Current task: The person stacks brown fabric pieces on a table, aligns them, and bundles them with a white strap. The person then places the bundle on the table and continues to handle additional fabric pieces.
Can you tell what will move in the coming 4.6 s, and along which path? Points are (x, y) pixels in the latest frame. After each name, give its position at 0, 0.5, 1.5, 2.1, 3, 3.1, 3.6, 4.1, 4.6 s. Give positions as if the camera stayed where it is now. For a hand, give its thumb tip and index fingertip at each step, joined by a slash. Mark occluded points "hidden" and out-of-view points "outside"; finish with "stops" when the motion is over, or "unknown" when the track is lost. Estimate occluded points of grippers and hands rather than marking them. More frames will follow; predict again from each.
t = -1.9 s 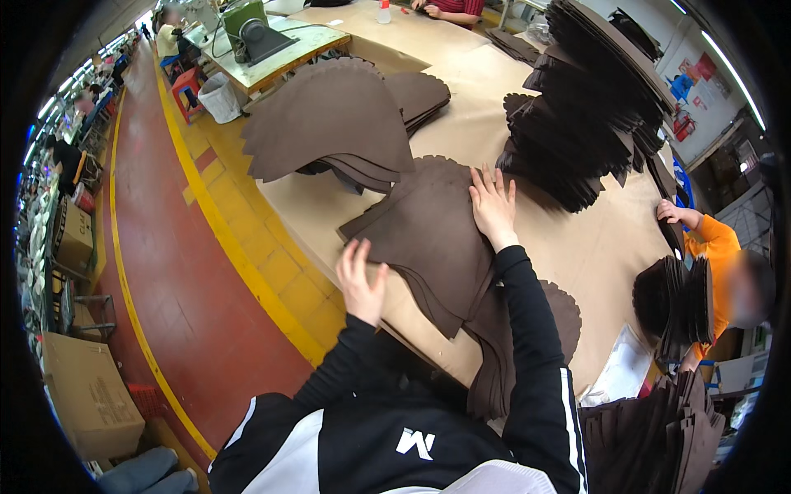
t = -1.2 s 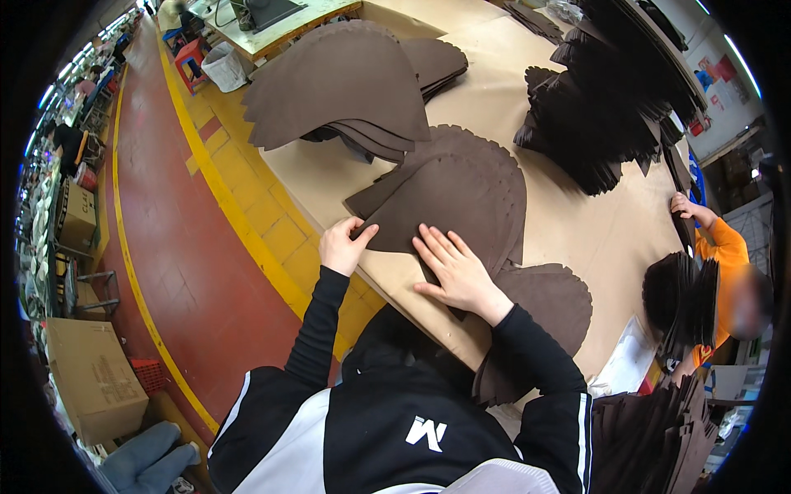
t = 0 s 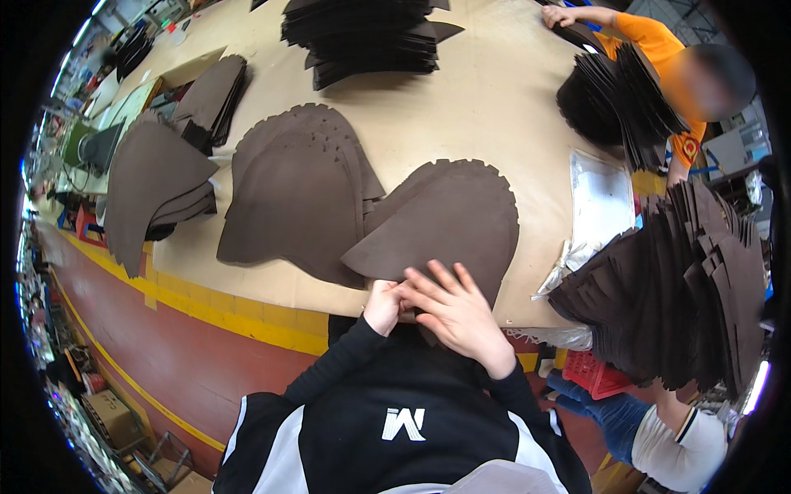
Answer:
brown fabric piece: (445, 232) (443, 243) (291, 201) (281, 197) (281, 197) (281, 197) (281, 197) hidden hidden
brown fabric piece: hidden hidden (455, 227) (445, 230) (443, 227) (443, 228) (449, 232) (285, 207) (282, 195)
left hand: (413, 279)/(420, 274) (417, 280)/(420, 277) (286, 233)/(293, 230) (386, 242)/(379, 218) (383, 235)/(368, 215) (389, 235)/(373, 214) (365, 237)/(376, 214) (251, 233)/(236, 218) (363, 268)/(351, 246)
right hand: (420, 317)/(406, 285) (503, 179)/(504, 150) (515, 224)/(524, 191) (446, 236)/(436, 210) (468, 242)/(461, 214) (488, 211)/(483, 185) (500, 237)/(503, 209) (433, 280)/(419, 252) (461, 226)/(457, 190)

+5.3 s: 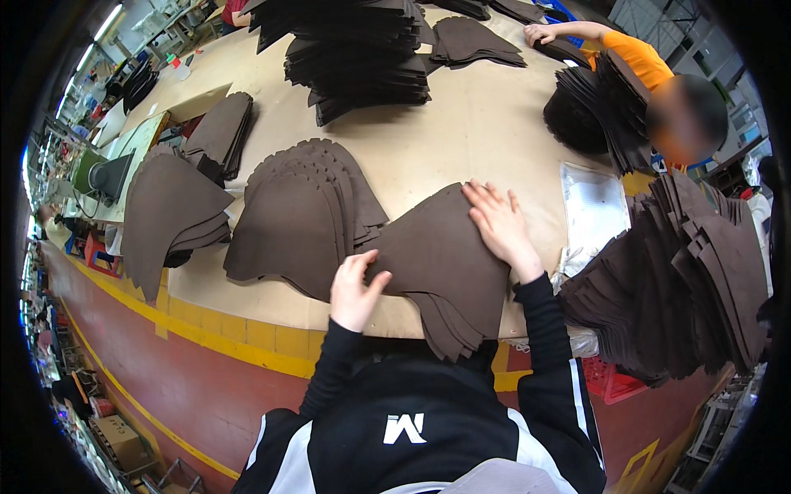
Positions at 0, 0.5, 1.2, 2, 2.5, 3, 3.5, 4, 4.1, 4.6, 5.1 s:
brown fabric piece: (445, 253) (441, 252) (289, 228) hidden hidden hidden hidden hidden hidden hidden hidden
brown fabric piece: hidden hidden (446, 250) (301, 233) (291, 229) hidden hidden hidden hidden hidden hidden
brown fabric piece: hidden hidden hidden (448, 247) (441, 253) (326, 226) (297, 216) hidden hidden hidden hidden
brown fabric piece: hidden hidden hidden hidden hidden (451, 248) (445, 250) (393, 235) (322, 225) (299, 221) hidden
left hand: (384, 273)/(373, 253) (394, 280)/(387, 266) (377, 258)/(368, 234) (242, 255)/(227, 242) (384, 266)/(368, 239) (256, 253)/(251, 246) (397, 236)/(382, 211) (325, 249)/(327, 234) (258, 247)/(254, 231) (386, 254)/(379, 228) (400, 266)/(400, 246)
right hand: (474, 212)/(470, 187) (452, 238)/(445, 213) (434, 277)/(423, 250) (448, 300)/(441, 268) (462, 226)/(458, 201) (481, 271)/(481, 238) (454, 224)/(448, 200) (474, 274)/(473, 240) (448, 312)/(436, 283) (441, 259)/(435, 231) (522, 247)/(527, 223)

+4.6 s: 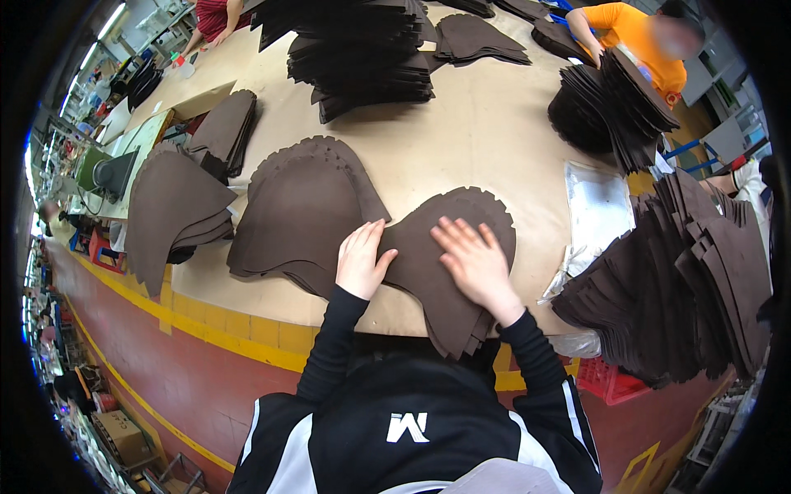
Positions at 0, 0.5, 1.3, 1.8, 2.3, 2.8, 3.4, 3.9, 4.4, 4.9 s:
brown fabric piece: (447, 253) (459, 262) (305, 227) (305, 227) hidden hidden hidden hidden hidden hidden
brown fabric piece: hidden hidden (454, 257) (456, 246) (371, 235) (314, 230) hidden hidden hidden hidden
brown fabric piece: hidden hidden hidden hidden (473, 238) (453, 243) (450, 254) (464, 249) (323, 221) (312, 211)
left hand: (390, 250)/(383, 224) (404, 262)/(404, 242) (411, 280)/(410, 257) (398, 254)/(394, 225) (282, 233)/(274, 225) (397, 286)/(405, 261) (378, 252)/(379, 228) (410, 258)/(404, 232) (255, 241)/(248, 216) (409, 274)/(400, 240)
right hand: (445, 257)/(439, 228) (526, 246)/(533, 222) (463, 234)/(454, 210) (454, 274)/(450, 245) (458, 289)/(459, 252) (466, 223)/(461, 197) (489, 231)/(494, 206) (447, 280)/(438, 255) (471, 296)/(468, 264) (507, 230)/(511, 201)

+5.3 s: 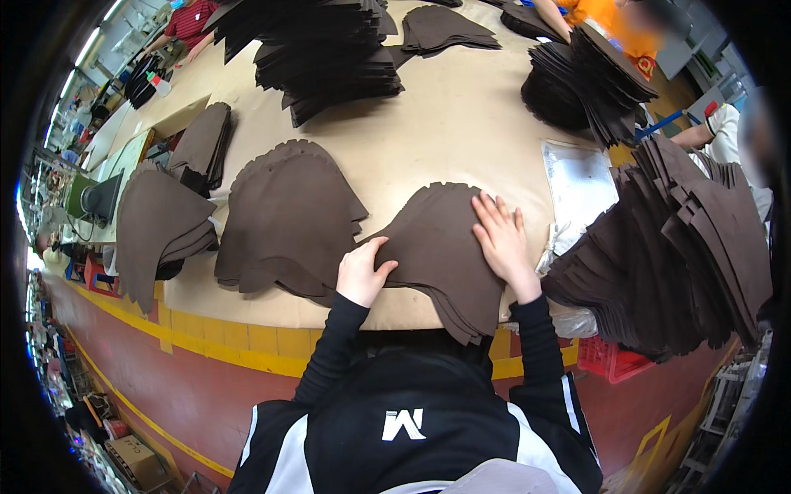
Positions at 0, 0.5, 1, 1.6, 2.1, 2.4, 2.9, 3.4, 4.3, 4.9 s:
brown fabric piece: (442, 247) (450, 246) (452, 241) (162, 200) (156, 216) (156, 216) (156, 216) (156, 216) hidden hidden
brown fabric piece: hidden hidden hidden (283, 221) (293, 220) (301, 218) (304, 232) (286, 228) hidden hidden
brown fabric piece: hidden hidden hidden (429, 245) (429, 245) (429, 245) (429, 245) (446, 236) (296, 222) (284, 223)
left hand: (395, 264)/(385, 240) (396, 262)/(387, 239) (401, 262)/(397, 239) (115, 250)/(106, 240) (273, 252)/(248, 232) (274, 257)/(246, 236) (255, 267)/(245, 253) (396, 265)/(384, 233) (231, 252)/(219, 239) (393, 272)/(374, 243)
right hand: (475, 227)/(477, 199) (433, 317)/(413, 280) (438, 334)/(432, 288) (469, 280)/(460, 270) (304, 195)/(304, 156) (306, 300)/(282, 256) (414, 275)/(395, 248) (461, 224)/(451, 201) (463, 270)/(462, 239) (476, 195)/(484, 165)

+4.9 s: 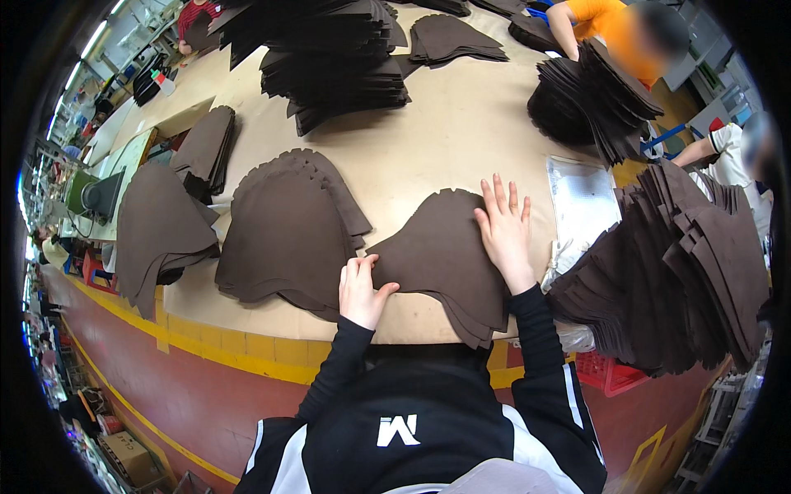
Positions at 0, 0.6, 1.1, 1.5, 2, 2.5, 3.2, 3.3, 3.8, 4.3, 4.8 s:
brown fabric piece: (442, 253) (441, 259) (444, 250) (314, 240) (291, 235) hidden hidden hidden hidden hidden hidden
brown fabric piece: hidden hidden hidden (455, 244) (449, 253) (450, 251) (344, 240) (304, 239) (290, 231) stops
left hand: (393, 286)/(375, 258) (392, 288)/(373, 265) (392, 287)/(378, 267) (250, 271)/(239, 264) (390, 267)/(379, 240) (368, 261)/(370, 244) (249, 252)/(251, 242) (221, 253)/(223, 243) (325, 264)/(311, 234) (368, 268)/(364, 242) (396, 279)/(381, 248)
right hand: (478, 211)/(487, 181) (444, 225)/(449, 189) (453, 267)/(448, 235) (436, 291)/(431, 253) (485, 204)/(493, 180) (482, 236)/(497, 213) (443, 282)/(444, 253) (443, 281)/(444, 251) (406, 281)/(397, 255) (411, 276)/(399, 250) (461, 213)/(459, 186)

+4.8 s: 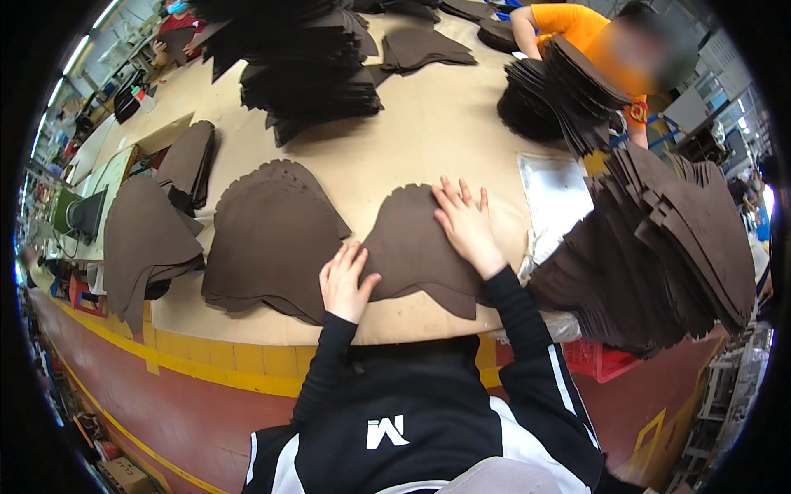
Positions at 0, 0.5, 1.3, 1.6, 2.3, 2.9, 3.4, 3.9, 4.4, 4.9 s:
brown fabric piece: (418, 245) (417, 242) (278, 239) (274, 233) hidden hidden hidden hidden hidden hidden
brown fabric piece: hidden hidden (421, 231) (425, 222) (282, 234) (273, 236) hidden hidden hidden hidden
left hand: (378, 281)/(363, 251) (389, 286)/(366, 248) (346, 270)/(341, 250) (381, 262)/(366, 235) (220, 265)/(198, 248) (427, 291)/(417, 260) (430, 290)/(414, 259) (436, 294)/(435, 272) (267, 313)/(255, 313) (270, 300)/(251, 291)
right hand: (438, 213)/(435, 187) (430, 207)/(425, 184) (414, 249)/(403, 226) (453, 203)/(460, 176) (437, 266)/(443, 236) (442, 173)/(437, 158) (465, 188)/(481, 165) (485, 202)/(487, 178) (335, 148)/(344, 138) (310, 187)/(312, 195)

